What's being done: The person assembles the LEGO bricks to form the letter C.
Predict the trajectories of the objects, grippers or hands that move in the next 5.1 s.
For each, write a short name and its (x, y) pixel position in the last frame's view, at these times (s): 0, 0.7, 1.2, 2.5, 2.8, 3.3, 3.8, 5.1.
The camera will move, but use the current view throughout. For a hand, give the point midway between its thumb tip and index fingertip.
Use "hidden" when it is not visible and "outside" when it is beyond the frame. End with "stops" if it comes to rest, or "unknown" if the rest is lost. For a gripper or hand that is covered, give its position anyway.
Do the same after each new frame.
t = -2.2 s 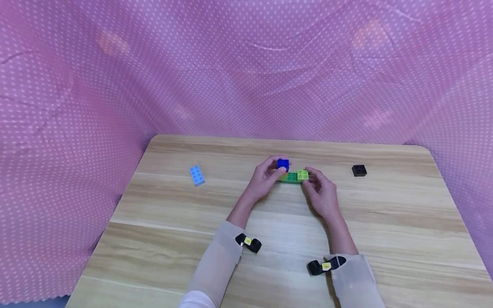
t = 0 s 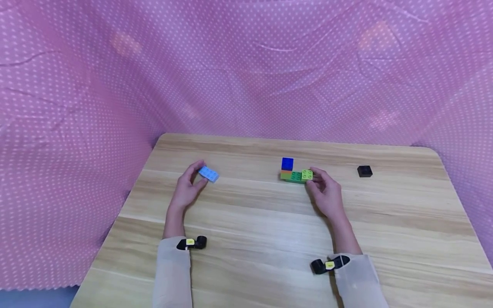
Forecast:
light blue 2x4 brick: (209, 174) (221, 163) (266, 156) (299, 162) (298, 161) (298, 160) (297, 159) (300, 163)
left hand: (201, 171) (214, 164) (256, 158) (288, 160) (287, 159) (287, 158) (285, 158) (290, 162)

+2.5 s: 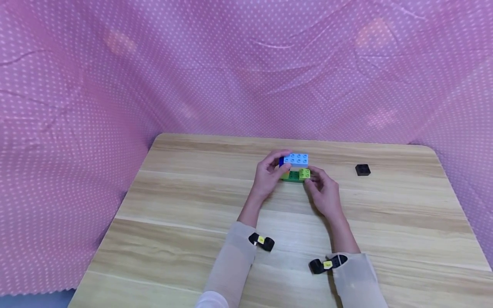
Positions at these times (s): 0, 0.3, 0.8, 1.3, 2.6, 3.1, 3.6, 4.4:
right hand: (303, 173) (303, 173) (303, 173) (303, 173) (303, 173) (303, 173) (347, 167) (359, 168)

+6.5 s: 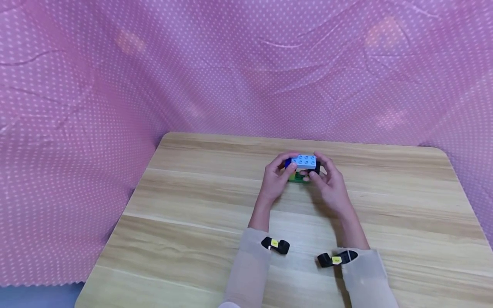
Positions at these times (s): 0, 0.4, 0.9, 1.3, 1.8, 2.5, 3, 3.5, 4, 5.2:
right hand: (309, 163) (307, 161) (307, 159) (307, 160) (308, 160) (313, 157) (311, 158) (309, 160) (310, 161) (305, 172)

